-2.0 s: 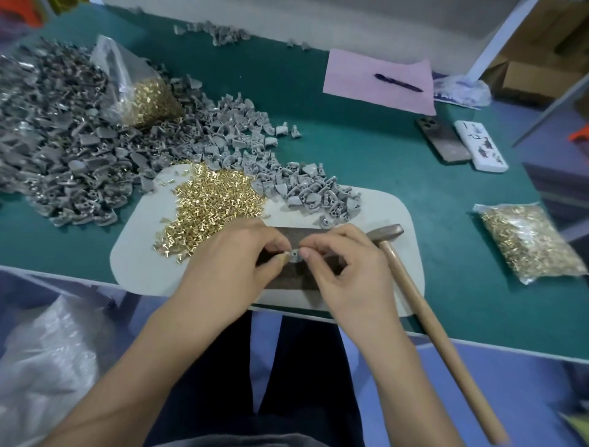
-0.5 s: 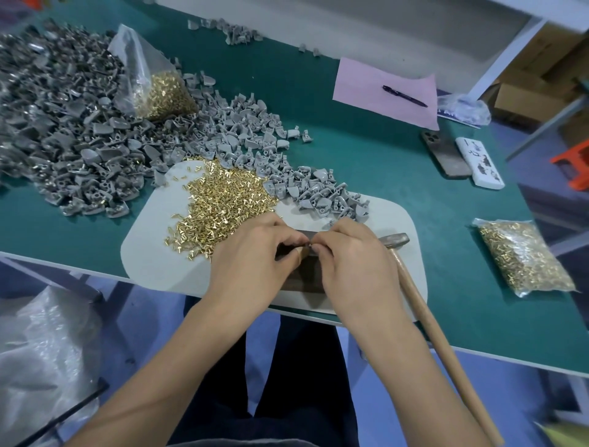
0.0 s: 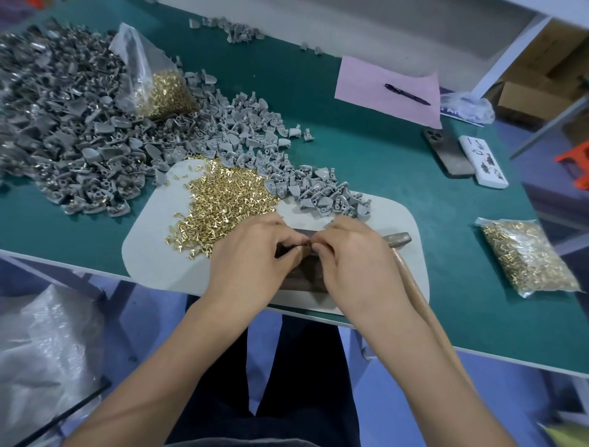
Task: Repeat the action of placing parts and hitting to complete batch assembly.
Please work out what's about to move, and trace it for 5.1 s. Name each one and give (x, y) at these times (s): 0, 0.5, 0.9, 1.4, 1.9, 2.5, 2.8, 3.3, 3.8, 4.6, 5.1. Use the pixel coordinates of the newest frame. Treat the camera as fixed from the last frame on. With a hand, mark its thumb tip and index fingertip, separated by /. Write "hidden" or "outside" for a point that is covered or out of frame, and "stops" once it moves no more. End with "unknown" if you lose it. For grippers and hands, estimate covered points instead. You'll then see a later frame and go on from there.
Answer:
wooden-handled hammer: (417, 300) (417, 300) (405, 242) (365, 228) (348, 228) (350, 230) (359, 230) (457, 347) (412, 294) stops
small gray plastic part: (307, 248) (316, 249) (318, 248) (317, 249) (313, 249) (317, 248) (318, 250) (318, 249) (217, 248) (117, 218) hidden
left hand: (305, 247)/(308, 238) (309, 244)/(307, 242) (311, 244)/(309, 242) (311, 243)/(310, 237) (308, 243)/(311, 236) (314, 245)/(311, 238) (316, 244)/(312, 239) (312, 245)/(311, 241) (210, 247)/(216, 246) (110, 224)/(102, 212) (180, 212)/(181, 215)
right hand: (321, 241)/(314, 246) (365, 238)/(358, 229) (407, 249)/(408, 253) (372, 235)/(360, 239) (354, 240)/(348, 233) (360, 241)/(353, 233) (366, 241)/(363, 226) (390, 258)/(388, 243) (226, 245)/(227, 239) (128, 207)/(128, 212) (224, 192)/(223, 196)

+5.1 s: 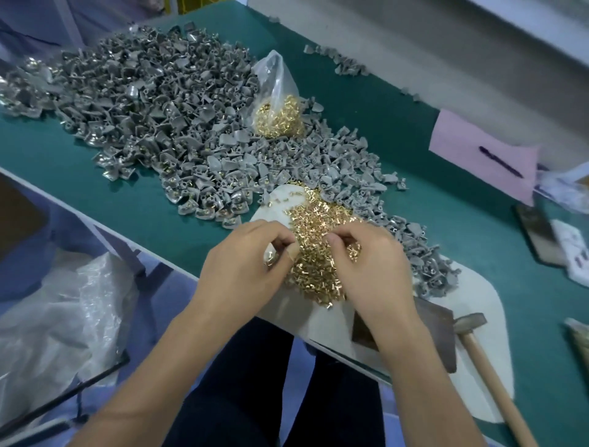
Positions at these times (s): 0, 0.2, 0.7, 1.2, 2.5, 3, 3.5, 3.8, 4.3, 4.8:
small gray plastic part: hidden hidden hidden (383, 234) (246, 268) (245, 267) (281, 266) (360, 293) (415, 318) (409, 315)
left hand: (294, 246)/(293, 249) (346, 256)/(341, 260) (386, 240)/(377, 230) (378, 230)/(382, 222) (227, 268)/(239, 260) (232, 265)/(237, 258) (266, 269)/(272, 265) (358, 294)/(359, 283) (413, 317)/(411, 309) (408, 316)/(404, 305)
right hand: (332, 234)/(328, 236) (409, 257)/(402, 258) (418, 262)/(409, 264) (417, 264)/(404, 265) (269, 254)/(265, 238) (273, 247)/(271, 246) (319, 236)/(312, 224) (394, 275)/(411, 262) (427, 322)/(439, 299) (415, 316)/(422, 298)

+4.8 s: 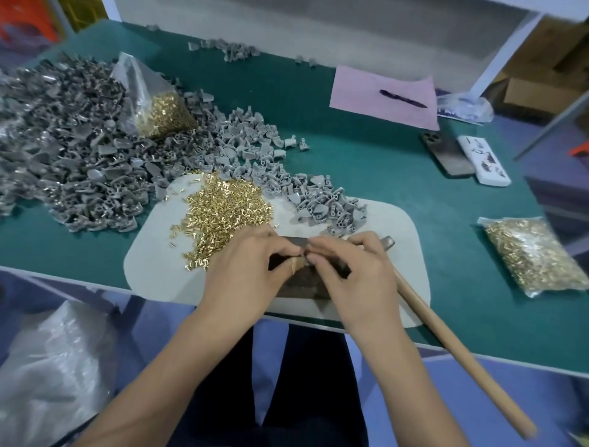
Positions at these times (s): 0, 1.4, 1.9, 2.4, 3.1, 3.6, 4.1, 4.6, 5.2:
wooden-handled hammer: (442, 332) (442, 332) (442, 332) (413, 247) (365, 232) (356, 244) (463, 360) (414, 296) (414, 296)
small gray plastic part: (305, 255) (304, 255) (313, 259) (316, 255) (319, 259) (318, 260) (306, 257) (164, 252) (124, 217)
left hand: (303, 256)/(300, 248) (299, 256)/(304, 246) (309, 256)/(309, 249) (309, 254)/(306, 250) (317, 257)/(314, 247) (315, 257)/(314, 244) (299, 257)/(299, 254) (160, 257)/(160, 255) (115, 216)/(122, 218)
right hand: (312, 254)/(311, 236) (313, 253)/(317, 263) (354, 247)/(354, 245) (412, 249)/(405, 265) (376, 242)/(373, 221) (364, 252)/(364, 230) (370, 253)/(369, 234) (170, 245)/(169, 247) (125, 206)/(128, 209)

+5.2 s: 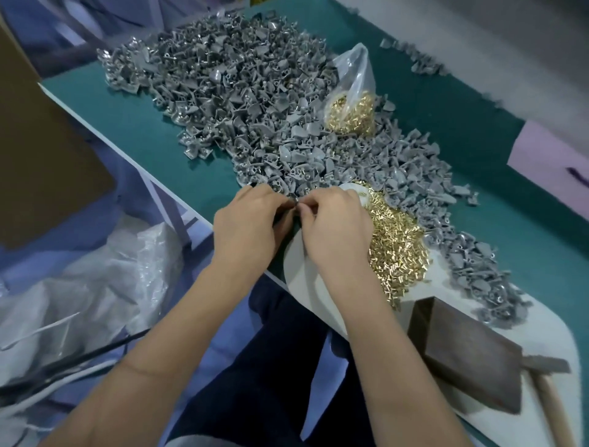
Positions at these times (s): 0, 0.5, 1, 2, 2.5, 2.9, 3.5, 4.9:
small gray plastic part: hidden hidden hidden (474, 272) (383, 272) (337, 263) (332, 268) (488, 358)
left hand: (294, 205)/(293, 206) (338, 238)/(343, 241) (446, 264)/(449, 252) (476, 269)/(474, 244) (376, 269)/(387, 263) (333, 257)/(340, 248) (327, 271)/(340, 253) (486, 354)/(489, 347)
right hand: (303, 197)/(300, 199) (401, 229)/(390, 233) (491, 280)/(475, 281) (496, 281)/(474, 282) (444, 277)/(432, 280) (375, 264)/(374, 247) (386, 256)/(380, 258) (495, 357)/(490, 356)

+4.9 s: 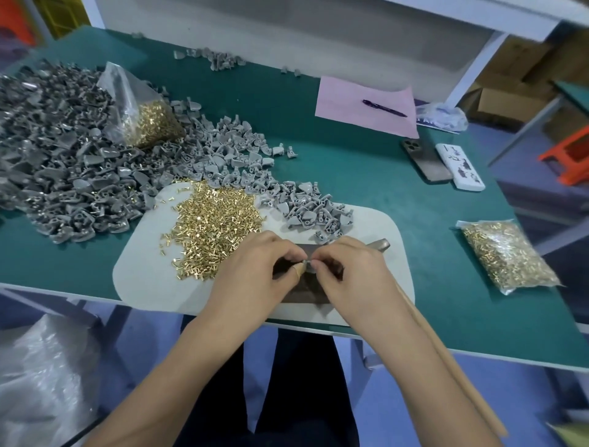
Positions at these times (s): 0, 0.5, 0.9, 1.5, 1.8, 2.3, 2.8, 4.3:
wooden-handled hammer: (434, 339) (434, 339) (434, 339) (434, 339) (372, 257) (355, 241) (362, 219) (418, 335)
small gray plastic part: (309, 266) (307, 262) (306, 257) (306, 260) (312, 259) (313, 259) (313, 258) (153, 255)
left hand: (304, 264)/(306, 258) (301, 263)/(301, 257) (303, 260)/(301, 255) (301, 261)/(300, 255) (303, 259)/(301, 257) (308, 255)/(306, 251) (305, 256)/(303, 251) (151, 262)/(153, 253)
right hand: (316, 263)/(311, 264) (316, 259)/(310, 259) (313, 251)/(306, 256) (313, 254)/(308, 258) (374, 262)/(388, 258) (359, 247)/(354, 252) (363, 233)/(361, 246) (160, 253)/(158, 253)

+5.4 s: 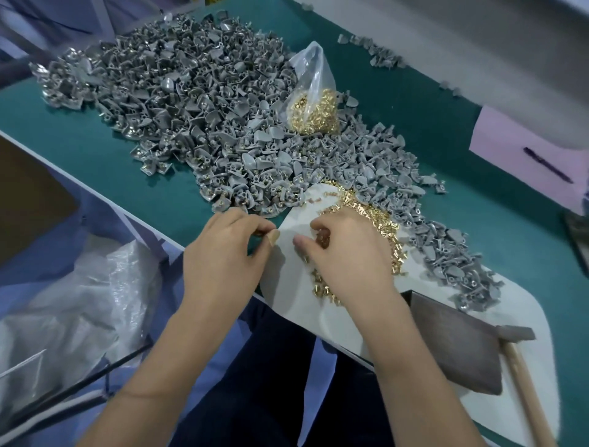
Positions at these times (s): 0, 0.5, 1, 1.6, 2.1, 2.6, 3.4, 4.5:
wooden-handled hammer: (527, 392) (527, 392) (527, 392) (527, 392) (527, 392) (527, 392) (527, 392) (521, 376)
left hand: (272, 229)/(272, 232) (316, 258)/(317, 260) (461, 280)/(459, 275) (479, 298)/(475, 287) (471, 351)/(465, 339) (475, 351)/(466, 342) (477, 352)/(472, 342) (463, 343)/(461, 340)
right hand: (298, 231)/(312, 231) (352, 237)/(353, 240) (516, 324)/(535, 317) (532, 350)/(546, 347) (482, 346)/(480, 340) (468, 342)/(464, 338) (473, 338)/(465, 338) (509, 378)/(521, 367)

